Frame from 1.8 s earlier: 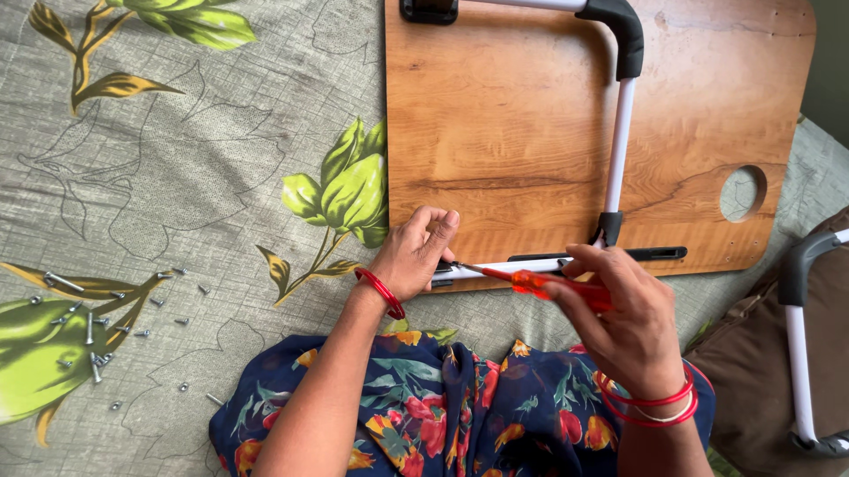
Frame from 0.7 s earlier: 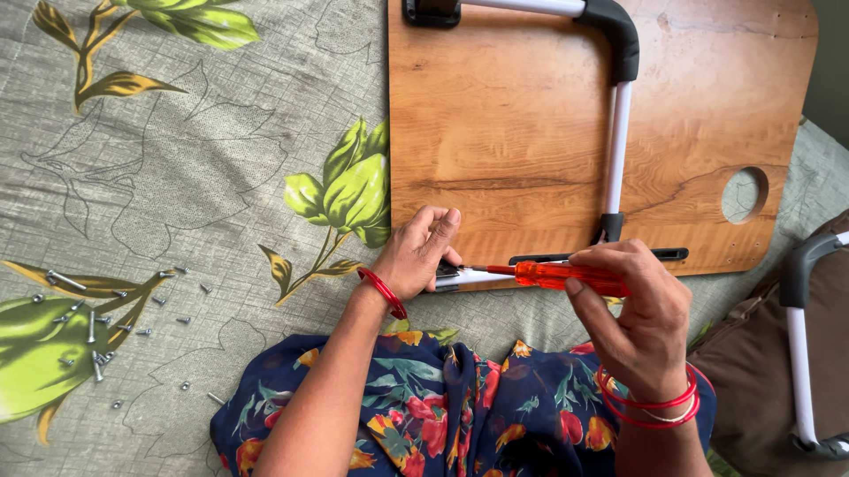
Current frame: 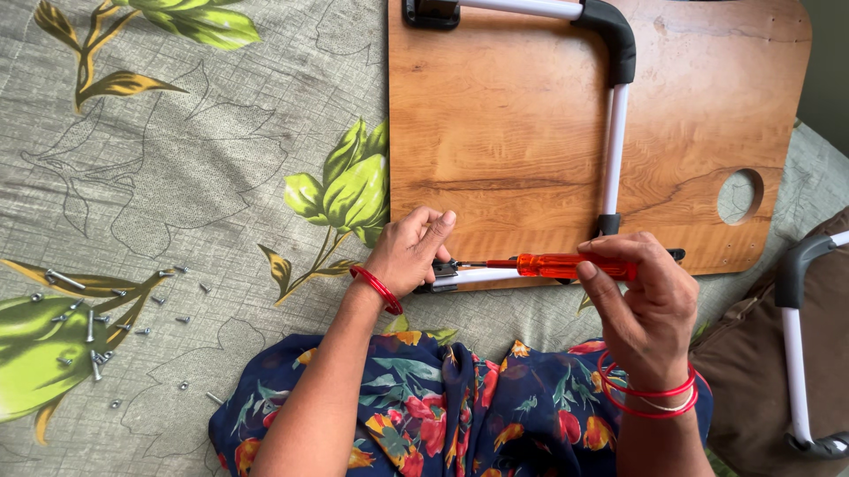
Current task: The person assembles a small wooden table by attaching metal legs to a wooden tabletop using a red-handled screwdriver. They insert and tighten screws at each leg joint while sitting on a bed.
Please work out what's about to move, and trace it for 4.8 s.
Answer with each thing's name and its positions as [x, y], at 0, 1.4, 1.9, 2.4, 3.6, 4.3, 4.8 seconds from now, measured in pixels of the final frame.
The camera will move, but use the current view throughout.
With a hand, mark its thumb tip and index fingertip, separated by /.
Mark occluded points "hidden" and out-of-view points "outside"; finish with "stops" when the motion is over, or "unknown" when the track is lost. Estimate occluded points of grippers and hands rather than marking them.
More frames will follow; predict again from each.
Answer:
red-handled screwdriver: [544, 266] [559, 242] [463, 214] [388, 229] [291, 213] [393, 212] [427, 204]
white metal table leg with black joints: [614, 150] [614, 150] [614, 150] [614, 150] outside outside outside
small metal screw: hidden [449, 224] [358, 178] hidden hidden hidden hidden
left hand: [452, 215]/[447, 229] [414, 201]/[421, 218] [226, 191]/[238, 188] [378, 201]/[399, 198] [245, 183]/[256, 176] [400, 191]/[405, 190] [431, 191]/[432, 169]
right hand: [581, 262]/[591, 250] [632, 255]/[645, 247] [543, 229]/[538, 227] [450, 250]/[444, 237] [285, 154]/[294, 105] [579, 177]/[632, 133] [495, 61]/[551, 8]

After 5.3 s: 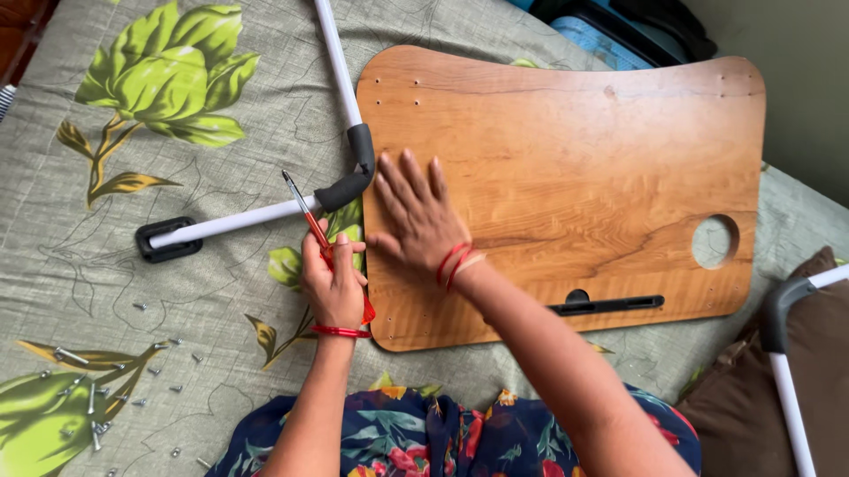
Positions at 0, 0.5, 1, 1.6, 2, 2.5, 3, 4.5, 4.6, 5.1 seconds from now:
red-handled screwdriver: [329, 252] [365, 250] [490, 170] [542, 147] [528, 184] [365, 245] [330, 266] [233, 284] [228, 280] [338, 253]
white metal table leg with black joints: [337, 60] [337, 60] [337, 60] [337, 60] [337, 60] [337, 60] [337, 60] [443, 81] [492, 106] [612, 192]
left hand: [343, 236]/[331, 219] [376, 243]/[373, 221] [500, 167]/[516, 157] [559, 147]/[549, 124] [546, 177]/[538, 158] [372, 239]/[371, 221] [331, 250]/[336, 235] [187, 271]/[208, 254] [206, 262]/[222, 253] [346, 232]/[353, 239]
right hand: [368, 236]/[380, 170] [385, 284]/[378, 228] [489, 153]/[513, 95] [662, 110]/[713, 96] [686, 208]/[736, 210] [574, 206]/[623, 196] [515, 244]/[487, 207] [375, 240]/[409, 225] [422, 261]/[447, 249] [520, 293]/[537, 284]

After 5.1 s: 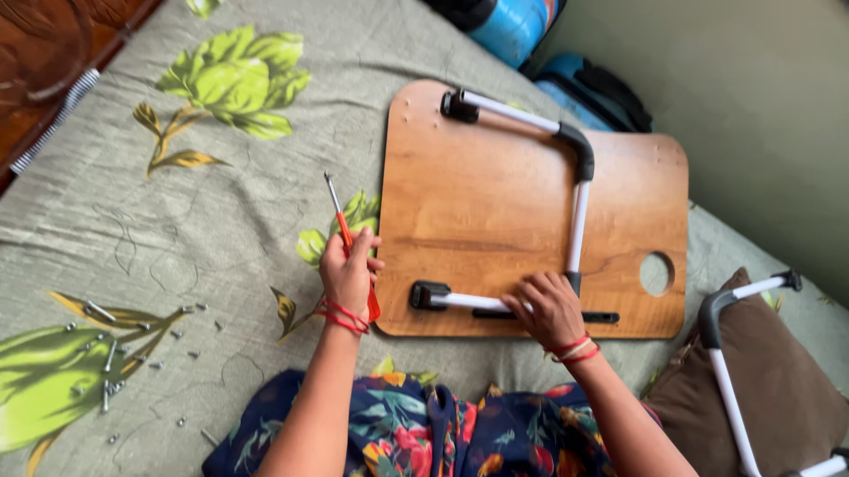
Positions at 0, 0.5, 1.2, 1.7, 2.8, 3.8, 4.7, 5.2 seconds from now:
red-handled screwdriver: [352, 249] [353, 246] [345, 239] [283, 244] [373, 231] [418, 228] [409, 225] [407, 230]
white metal table leg with black joints: [578, 225] [568, 227] [538, 218] stops
small metal screw: hidden [324, 174] [272, 189] [179, 255] [294, 238] [332, 216] [324, 215] [320, 220]
left hand: [364, 230]/[365, 239] [354, 224]/[364, 229] [317, 221]/[339, 217] [249, 256]/[273, 224] [257, 257]/[270, 232] [299, 218]/[315, 207] [309, 213]/[322, 204] [301, 215]/[314, 215]
right hand: [504, 301]/[519, 294] [431, 316]/[437, 282] [374, 277]/[384, 237] [299, 245]/[296, 234] [410, 217]/[405, 217] [458, 225]/[456, 219] [450, 223]/[450, 219] [448, 227]/[448, 222]

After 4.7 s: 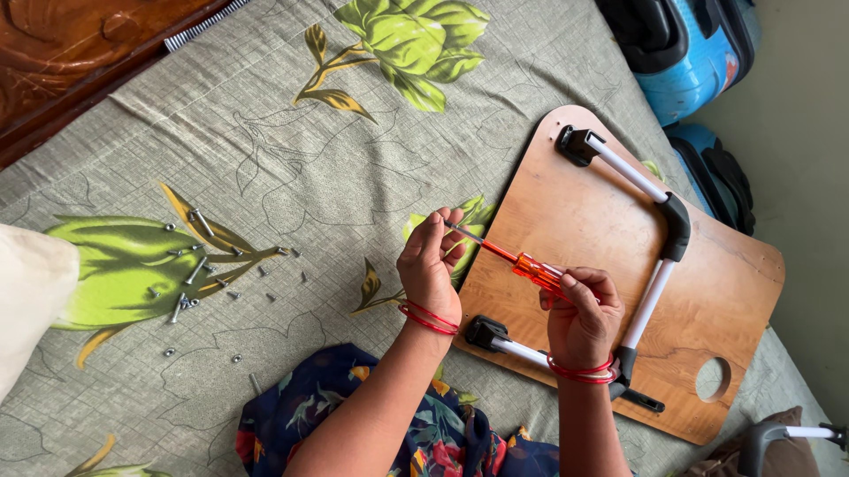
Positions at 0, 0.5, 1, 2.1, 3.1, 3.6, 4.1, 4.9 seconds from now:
red-handled screwdriver: [523, 264] [521, 269] [529, 269] [545, 284] [548, 284] [527, 289] [583, 311] [573, 309]
small metal screw: [447, 224] [441, 227] [454, 222] [460, 234] [465, 234] [465, 219] [555, 241] [548, 235]
left hand: [436, 217]/[447, 211] [426, 216]/[436, 219] [436, 220]/[463, 230] [446, 228]/[456, 227] [455, 226]/[462, 231] [464, 225]/[470, 226] [491, 266]/[478, 247] [457, 312]/[441, 313]
right hand: [570, 280]/[572, 276] [569, 284]/[571, 279] [576, 288]/[577, 284] [594, 306]/[598, 298] [597, 311]/[598, 305] [561, 321]/[556, 306] [606, 350]/[606, 342] [591, 350]/[593, 341]

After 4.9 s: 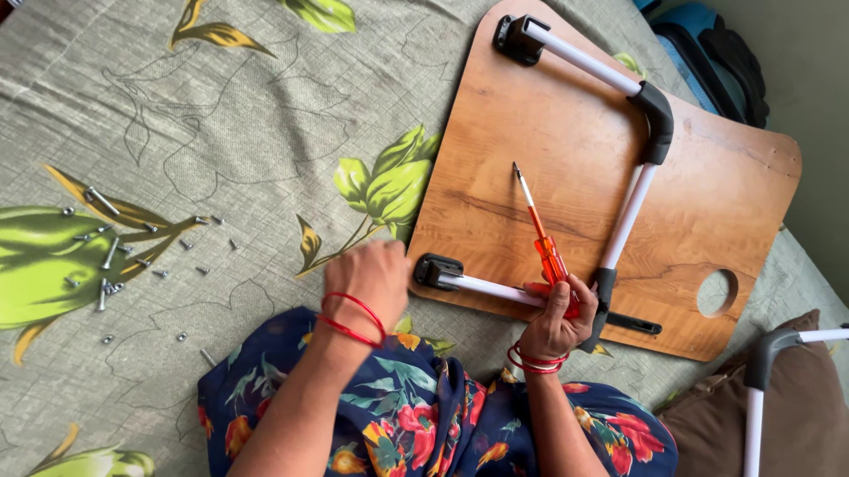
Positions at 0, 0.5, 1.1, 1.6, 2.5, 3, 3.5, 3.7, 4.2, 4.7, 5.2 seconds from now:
red-handled screwdriver: [545, 245] [548, 246] [542, 246] [542, 248] [555, 259] [495, 305] [466, 302] [462, 300] [444, 302] [423, 302] [422, 306]
small metal screw: [515, 166] [519, 168] [510, 167] [511, 169] [494, 198] hidden hidden hidden hidden hidden hidden
left hand: [409, 261]/[393, 262] [420, 290]/[395, 270] [417, 290]/[392, 266] [417, 292]/[393, 267] [413, 289]/[391, 265] stops
right hand: [563, 287]/[567, 277] [566, 285]/[571, 275] [562, 287]/[564, 274] [561, 287]/[565, 276] [594, 297]/[599, 285] [534, 326]/[547, 311] [490, 318]/[496, 306] [485, 318]/[491, 307] [462, 322]/[463, 308] [432, 328]/[430, 297] [455, 336]/[430, 299]

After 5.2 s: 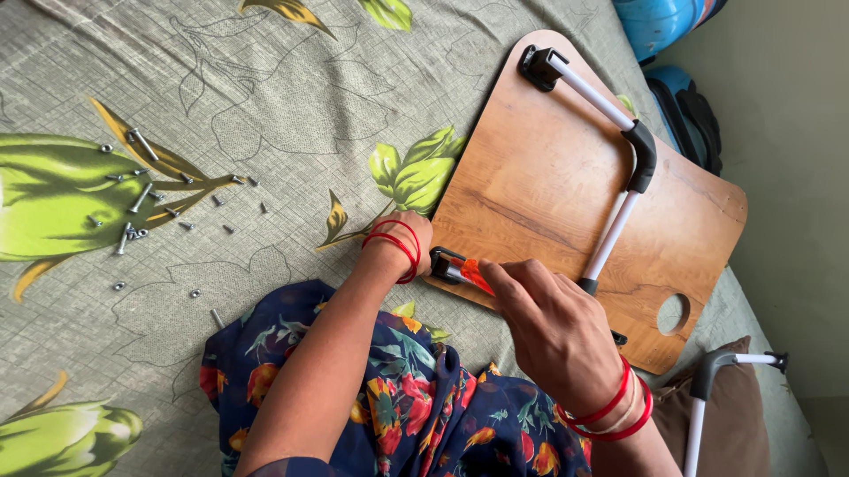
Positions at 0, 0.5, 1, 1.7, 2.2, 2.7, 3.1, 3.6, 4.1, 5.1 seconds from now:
red-handled screwdriver: [476, 273] [481, 272] [484, 272] [484, 267] [499, 282] [511, 307] [526, 317] [528, 302] [524, 275] [500, 256]
left hand: [422, 274]/[410, 250] [423, 272]/[412, 248] [425, 272]/[413, 249] [426, 272]/[414, 247] [427, 270]/[414, 245] [438, 269]/[418, 243] [435, 253]/[416, 231] [445, 262]/[423, 243] [438, 205]/[428, 229] [449, 194]/[442, 226]
right hand: [503, 303]/[488, 265] [501, 302]/[494, 280] [500, 303]/[506, 269] [498, 298]/[502, 263] [507, 305]/[511, 285] [529, 334]/[520, 310] [534, 326]/[537, 301] [544, 312]/[538, 303] [553, 291]/[545, 276] [525, 274]/[521, 258]

